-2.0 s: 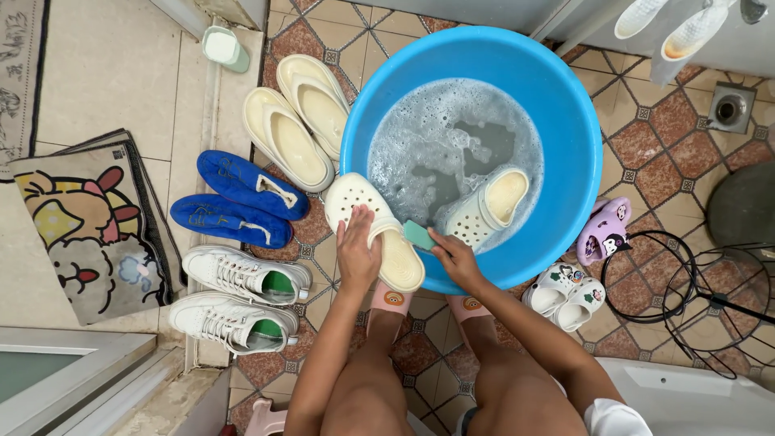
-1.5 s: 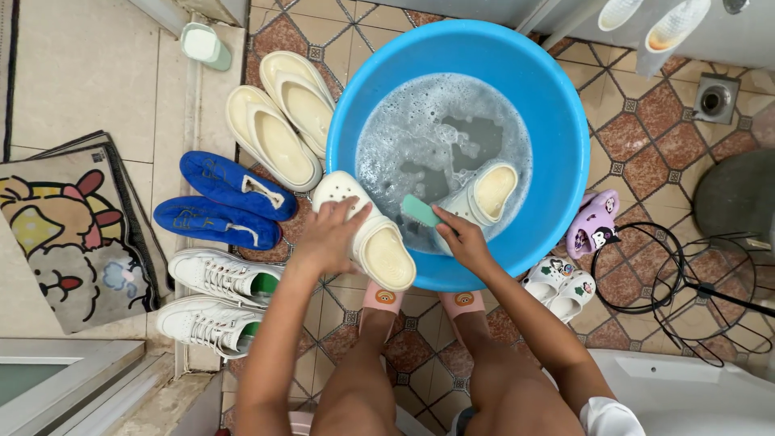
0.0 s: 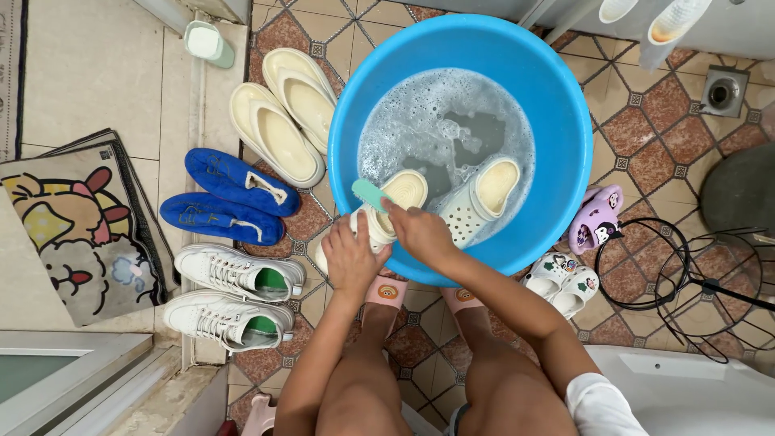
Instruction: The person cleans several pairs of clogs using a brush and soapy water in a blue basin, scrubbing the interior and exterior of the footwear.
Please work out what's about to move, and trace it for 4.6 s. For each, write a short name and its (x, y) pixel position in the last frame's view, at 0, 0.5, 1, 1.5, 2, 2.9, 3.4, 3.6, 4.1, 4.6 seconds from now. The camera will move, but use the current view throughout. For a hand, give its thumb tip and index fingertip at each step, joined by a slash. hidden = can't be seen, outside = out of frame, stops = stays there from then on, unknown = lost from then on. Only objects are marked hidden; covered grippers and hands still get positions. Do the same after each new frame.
cream clog: (375, 218) (377, 217) (378, 218) (381, 222) (359, 237) stops
mint green scrub brush: (379, 201) (384, 217) (408, 229) (447, 193) (419, 220) (424, 186) (409, 212) (410, 183) (438, 188) (400, 232)
left hand: (387, 243)/(359, 212) (387, 244)/(359, 213) (393, 241)/(349, 211) (391, 247)/(356, 210) (383, 256)/(359, 230) (381, 259)/(367, 251) (384, 243)/(371, 247) (385, 241)/(370, 244) (387, 242)/(365, 243) (393, 251)/(372, 227)
right hand: (394, 220)/(387, 201) (403, 232)/(392, 212) (419, 246)/(414, 224) (452, 215)/(455, 193) (444, 228)/(427, 216) (437, 201)/(429, 182) (432, 237)/(418, 209) (421, 200)/(417, 180) (444, 205)/(443, 187) (413, 229)/(399, 226)

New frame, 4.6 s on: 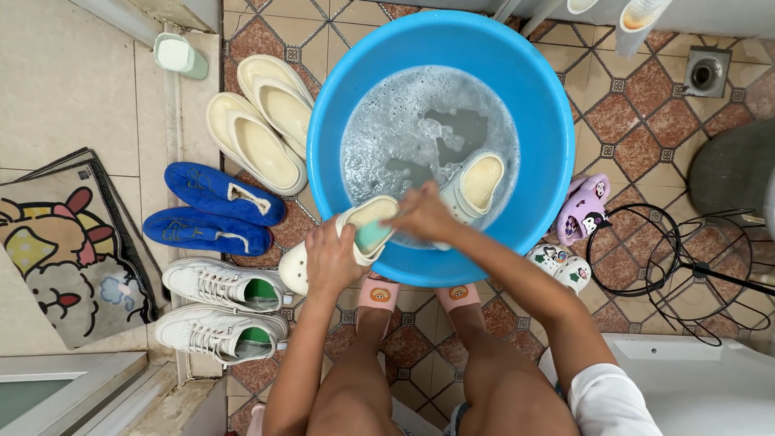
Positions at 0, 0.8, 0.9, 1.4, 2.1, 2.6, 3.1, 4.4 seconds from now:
mint green scrub brush: (381, 231) (386, 230) (396, 209) (377, 234) (398, 232) (396, 220) (405, 219) (411, 214)
right hand: (394, 228)/(380, 225) (399, 241)/(392, 230) (408, 215)/(406, 210) (387, 232)/(373, 233) (423, 227)/(404, 227) (419, 219)/(402, 216) (427, 220)/(413, 215) (430, 224)/(424, 211)

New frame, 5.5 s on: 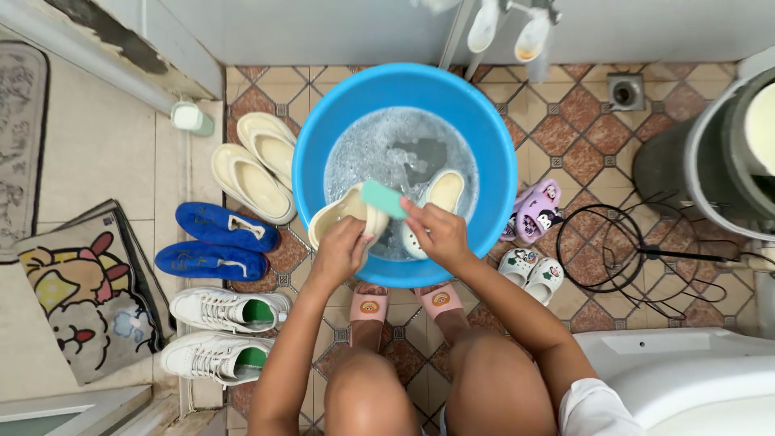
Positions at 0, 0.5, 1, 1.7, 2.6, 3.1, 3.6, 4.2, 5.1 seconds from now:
cream clog: (348, 218) (396, 231) (409, 163) (369, 136) (365, 172) (346, 155) (337, 165) (353, 170) (384, 167)
mint green scrub brush: (391, 203) (454, 208) (500, 146) (473, 184) (465, 174) (460, 215) (462, 190) (479, 177) (491, 208)
left hand: (370, 237)/(366, 227) (414, 265)/(420, 258) (409, 167)/(434, 154) (422, 156)/(412, 138) (430, 182)/(416, 162) (408, 167)/(406, 151) (383, 166)/(386, 151) (376, 166)/(385, 150) (366, 157)/(384, 148)
right hand: (409, 220)/(405, 199) (444, 256)/(467, 207) (485, 203)/(507, 170) (482, 223)/(482, 203) (471, 219)/(475, 195) (467, 248)/(467, 225) (469, 231)/(471, 207) (481, 222)/(488, 197) (497, 235)/(502, 217)

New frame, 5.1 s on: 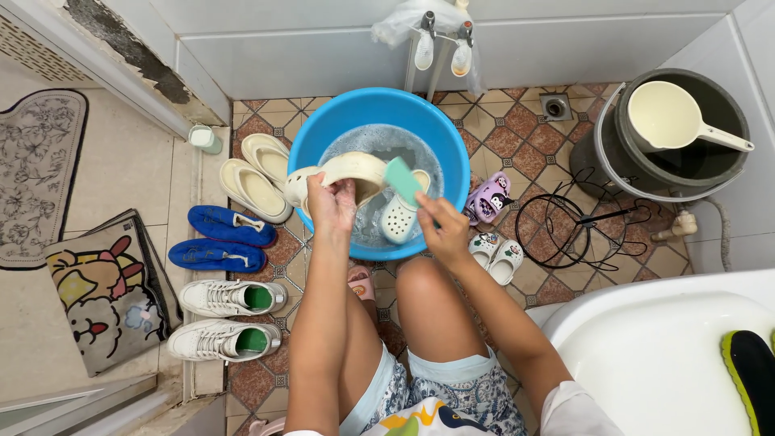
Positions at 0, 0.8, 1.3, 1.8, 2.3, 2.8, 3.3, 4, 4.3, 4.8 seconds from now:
cream clog: (337, 179) (316, 168) (303, 173) (306, 163) (324, 179) (329, 192) (337, 203) (335, 206) (335, 203) (353, 212)
mint green scrub brush: (409, 187) (388, 188) (399, 194) (402, 183) (379, 180) (376, 198) (376, 185) (372, 196) (385, 202) (375, 196)
left hand: (321, 171)/(335, 165) (340, 175)/(341, 170) (336, 177)/(346, 171) (320, 164)/(331, 167) (349, 189)/(353, 195) (341, 196)/(347, 197) (349, 208)/(350, 205) (342, 205)/(349, 206) (333, 199)/(342, 198) (342, 205)/(357, 203)
right hand: (419, 209)/(418, 192) (409, 207)/(400, 195) (414, 207)/(406, 194) (410, 191)/(405, 182) (391, 187)/(388, 181) (389, 212)/(381, 195) (390, 200)/(384, 186) (389, 213)/(380, 195) (399, 216)/(390, 198) (389, 210)/(382, 193)

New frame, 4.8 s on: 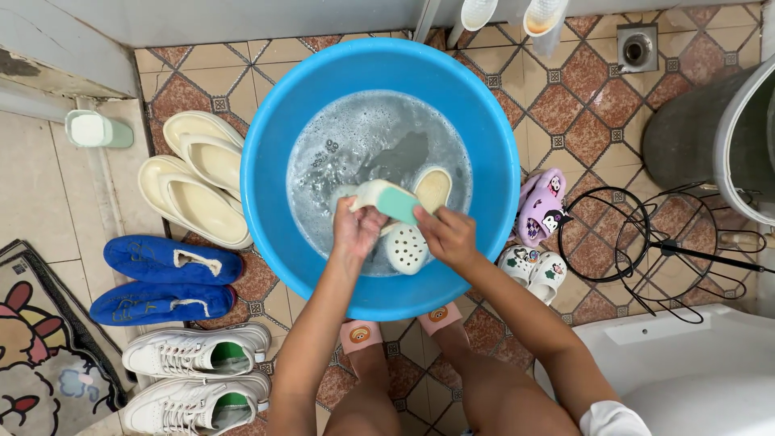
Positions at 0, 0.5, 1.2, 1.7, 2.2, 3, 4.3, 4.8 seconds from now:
cream clog: (367, 201) (369, 208) (334, 203) (345, 216) (349, 224) (361, 223) (365, 227) (370, 228)
mint green scrub brush: (404, 207) (405, 196) (396, 176) (399, 223) (406, 223) (422, 209) (424, 218) (427, 208)
left hand: (351, 193)/(370, 186) (346, 197)/(356, 203) (363, 231)/(351, 210) (386, 244)/(381, 224) (395, 251)/(391, 234) (393, 248)/(392, 228) (400, 250)/(397, 226) (404, 255)/(403, 232)
right hand: (423, 223)/(416, 208) (411, 225)/(413, 195) (413, 174)/(402, 171) (401, 188)/(415, 195) (414, 185)/(424, 193) (426, 186)/(436, 196) (427, 193)/(436, 202) (431, 184)/(440, 197)

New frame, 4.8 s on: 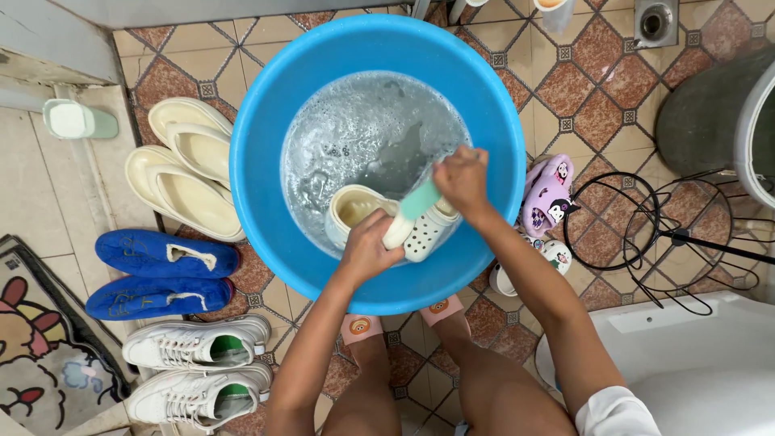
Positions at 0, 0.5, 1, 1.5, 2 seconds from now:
cream clog: (364, 217) (346, 189) (352, 176) (347, 183) (351, 155)
mint green scrub brush: (425, 195) (427, 177) (405, 176) (367, 210) (421, 199)
left hand: (400, 246)/(399, 221) (384, 240)/(389, 225) (355, 238)/(356, 219) (329, 221)/(321, 206) (348, 223)/(336, 204)
right hand: (429, 170)/(439, 184) (434, 157)/(444, 175) (421, 182)/(425, 179) (385, 220)/(385, 216) (438, 220)/(433, 197)

